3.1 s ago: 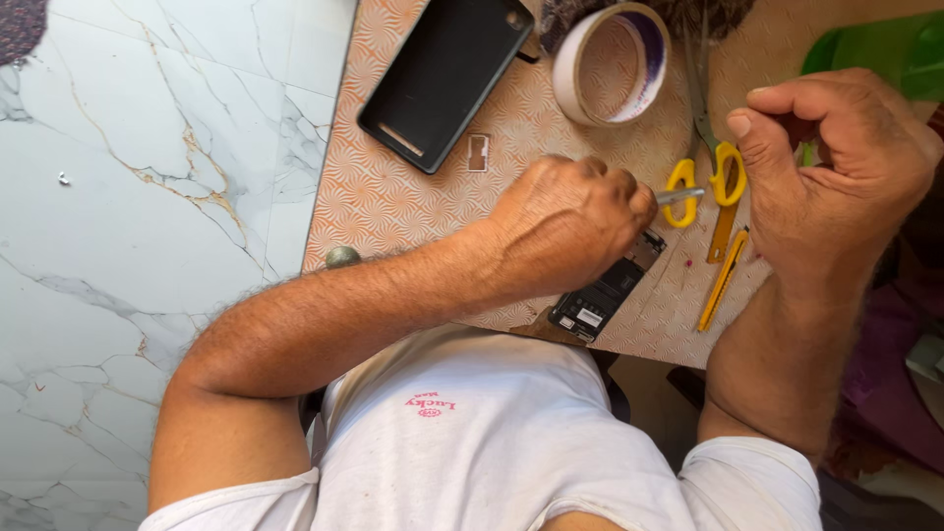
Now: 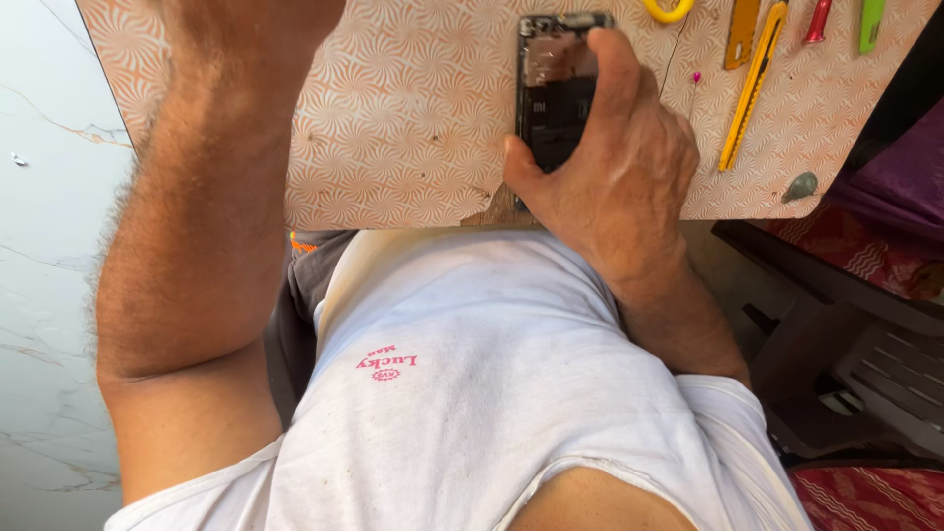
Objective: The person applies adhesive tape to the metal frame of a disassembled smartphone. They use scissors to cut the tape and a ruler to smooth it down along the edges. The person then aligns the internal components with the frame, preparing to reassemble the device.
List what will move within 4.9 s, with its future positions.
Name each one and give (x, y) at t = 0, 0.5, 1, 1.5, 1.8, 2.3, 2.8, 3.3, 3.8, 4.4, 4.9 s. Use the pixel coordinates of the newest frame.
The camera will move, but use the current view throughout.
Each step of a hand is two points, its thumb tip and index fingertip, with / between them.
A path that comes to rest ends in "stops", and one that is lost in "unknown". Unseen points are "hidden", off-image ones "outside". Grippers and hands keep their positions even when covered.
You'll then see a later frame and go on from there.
black opened smartphone body: (561, 106) (598, 57) (557, 90) stops
silver phone back frame: hidden hidden hidden outside outside outside outside outside (529, 22) (497, 46) (497, 46)
small SIM tray: outside outside outside outside outside outside outside outside outside (296, 29) (336, 34)
right hand: (517, 138)/(606, 37) (566, 93)/outside (566, 48)/outside outside outside outside outside outside outside (389, 86)/(335, 29) (375, 78)/outside

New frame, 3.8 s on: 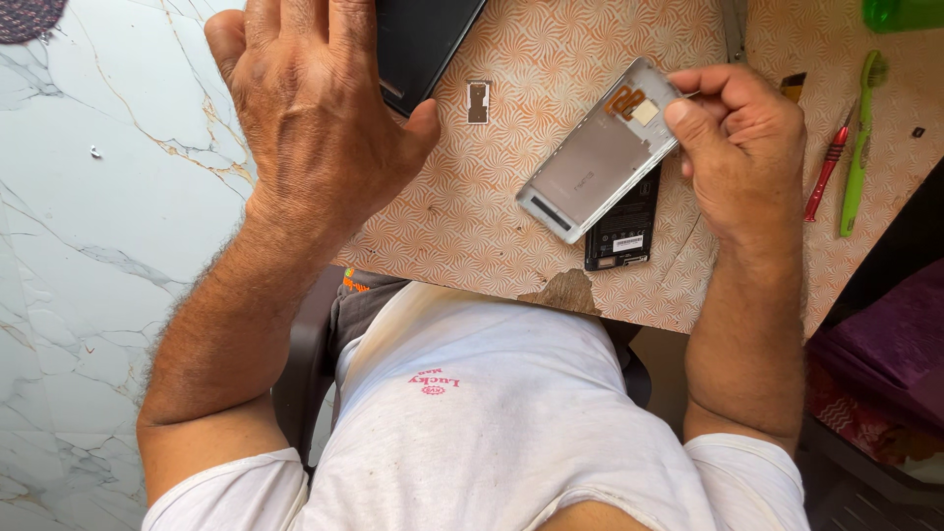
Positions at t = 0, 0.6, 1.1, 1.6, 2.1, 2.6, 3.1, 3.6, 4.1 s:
black phone case: (425, 44) (425, 44) (425, 44) (425, 44) outside (430, 22) stops
small SIM tray: (478, 102) (490, 121) (499, 128) (504, 136) stops
left hand: (408, 110)/outside (424, 111)/outside (426, 109)/outside (428, 108)/outside (401, 96)/outside (403, 101)/outside (503, 173)/(449, 45) outside/(756, 463) (566, 246)/(562, 211)
right hand: (667, 106)/(674, 88) (504, 167)/(487, 124) (496, 160)/(504, 105) (511, 102)/(532, 46) outside (732, 18)/outside (846, 65)/(854, 61) (813, 247)/(830, 239) (759, 256)/(793, 239)

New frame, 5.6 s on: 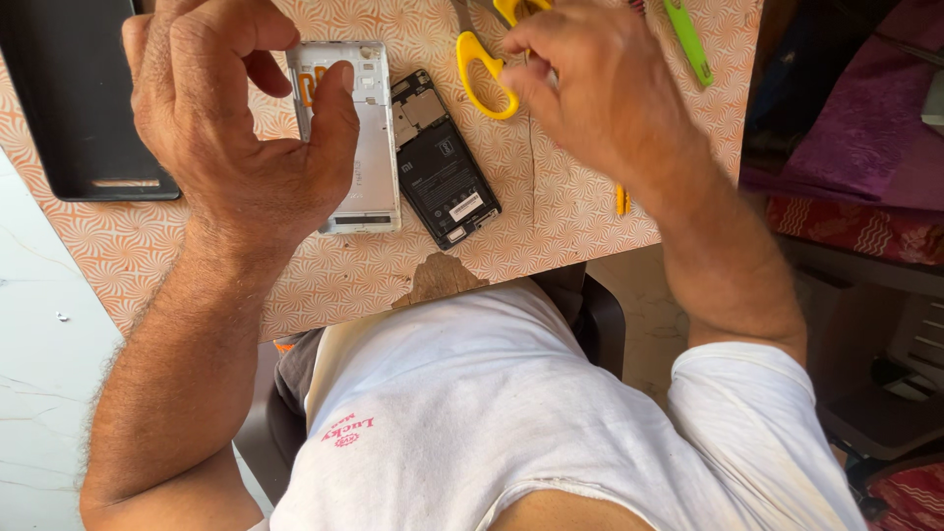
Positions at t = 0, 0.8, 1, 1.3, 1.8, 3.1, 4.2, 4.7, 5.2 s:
silver phone back frame: (358, 140) (358, 140) (358, 140) (358, 140) (366, 118) (397, 96) (364, 66) (375, 72) (405, 99)
yellow-handled scissors: (490, 52) outside outside outside stops
tiny dark side-button strip: (515, 58) (515, 58) (515, 58) (488, 78) hidden (471, 131) (485, 116) (420, 152) (379, 139)
left hand: (308, 85)/(285, 54) (309, 85)/(292, 63) (288, 79)/(275, 51) (285, 78)/(258, 29) (411, 170)/(276, 42) (350, 95)/(344, 81) (355, 111)/(364, 94) (364, 132)/(371, 100) (391, 147)/(391, 126)

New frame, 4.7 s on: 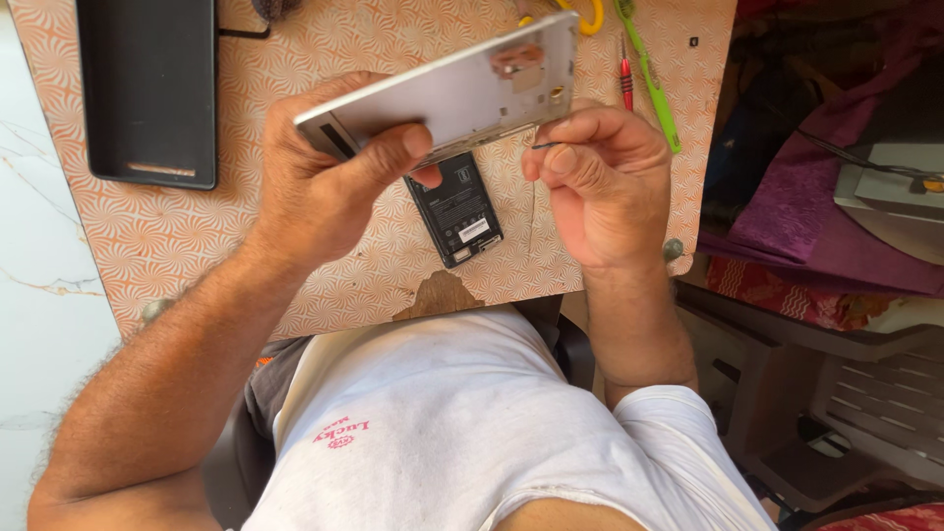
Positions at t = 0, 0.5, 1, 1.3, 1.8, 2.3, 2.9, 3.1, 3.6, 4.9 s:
silver phone back frame: (443, 96) (455, 118) (458, 119) (456, 115) (461, 125) (458, 115) (452, 118) (456, 116) (468, 135) (663, 15)
tiny dark side-button strip: (544, 145) (510, 136) (505, 135) hidden hidden hidden hidden hidden hidden hidden
left hand: (426, 143)/(429, 119) (451, 157)/(450, 141) (458, 162)/(453, 146) (458, 156)/(453, 143) (454, 158)/(450, 151) (453, 157)/(445, 144) (452, 156)/(446, 145) (455, 155)/(446, 149) (451, 163)/(446, 153) (450, 141)/(437, 94)
right hand: (564, 158)/(567, 138) (531, 153)/(543, 134) (525, 143)/(530, 130) (525, 131)/(524, 117) (525, 127)/(513, 113) (518, 122)/(504, 116) (520, 130)/(507, 124) (515, 133)/(519, 123) (553, 136)/(587, 64) outside/(665, 8)

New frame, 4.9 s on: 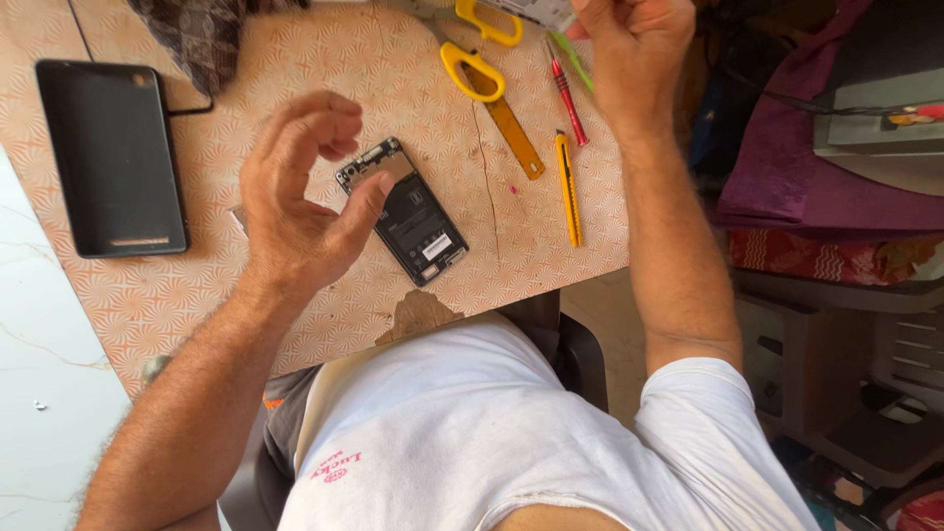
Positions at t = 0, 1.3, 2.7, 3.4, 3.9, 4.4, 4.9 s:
silver phone back frame: (538, 10) outside (477, 22) stops
white adhesive tape roll: hidden hidden outside (385, 108) (393, 158) (418, 164) (420, 151)
left hand: (383, 167)/(356, 128) (380, 179)/(365, 147) (149, 117)/(92, 82) (367, 190)/(338, 135) (373, 207)/(343, 158) (361, 212)/(339, 143) (364, 214)/(365, 174)
right hand: outside outside outside (418, 187)/(413, 155) (412, 209)/(404, 202) (444, 216)/(458, 130) (434, 210)/(464, 143)

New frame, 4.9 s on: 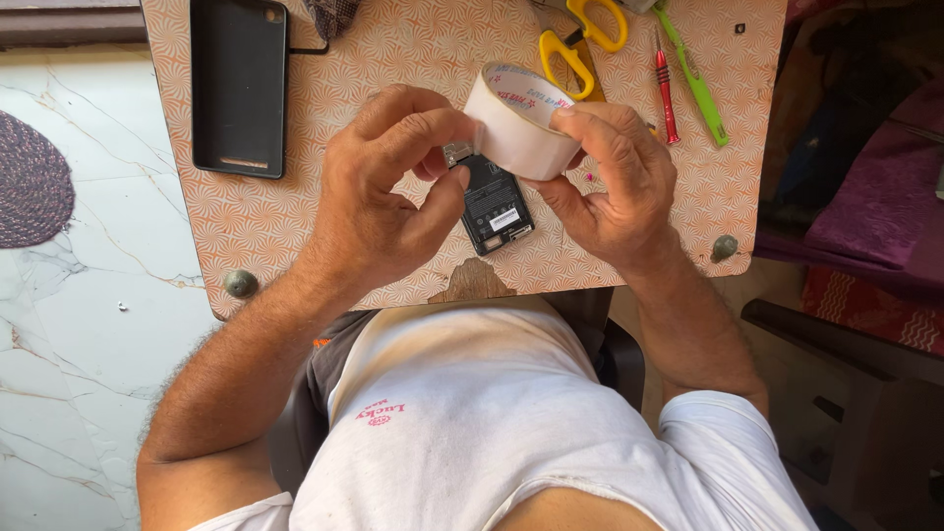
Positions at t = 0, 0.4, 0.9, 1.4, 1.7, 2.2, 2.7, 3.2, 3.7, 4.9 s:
white adhesive tape roll: (522, 121) (520, 123) (521, 131) (517, 135) (514, 142) (521, 157) (524, 147) (521, 147) (523, 156) (500, 142)
left hand: (458, 173)/(468, 133) (469, 172)/(462, 159) (473, 152)/(462, 157) (461, 145)/(462, 151) (453, 137)/(460, 148) (459, 138)/(472, 130) (472, 180)/(475, 162) (477, 178)/(477, 171) (464, 164)/(463, 161) (426, 155)/(442, 161)
right hand: (522, 183)/(566, 119) (520, 184)/(562, 122) (521, 189)/(560, 123) (525, 192)/(548, 115) (531, 194)/(546, 116) (538, 200)/(551, 128) (525, 193)/(553, 126) (520, 198)/(550, 132) (526, 207)/(550, 135) (600, 83)/(602, 62)

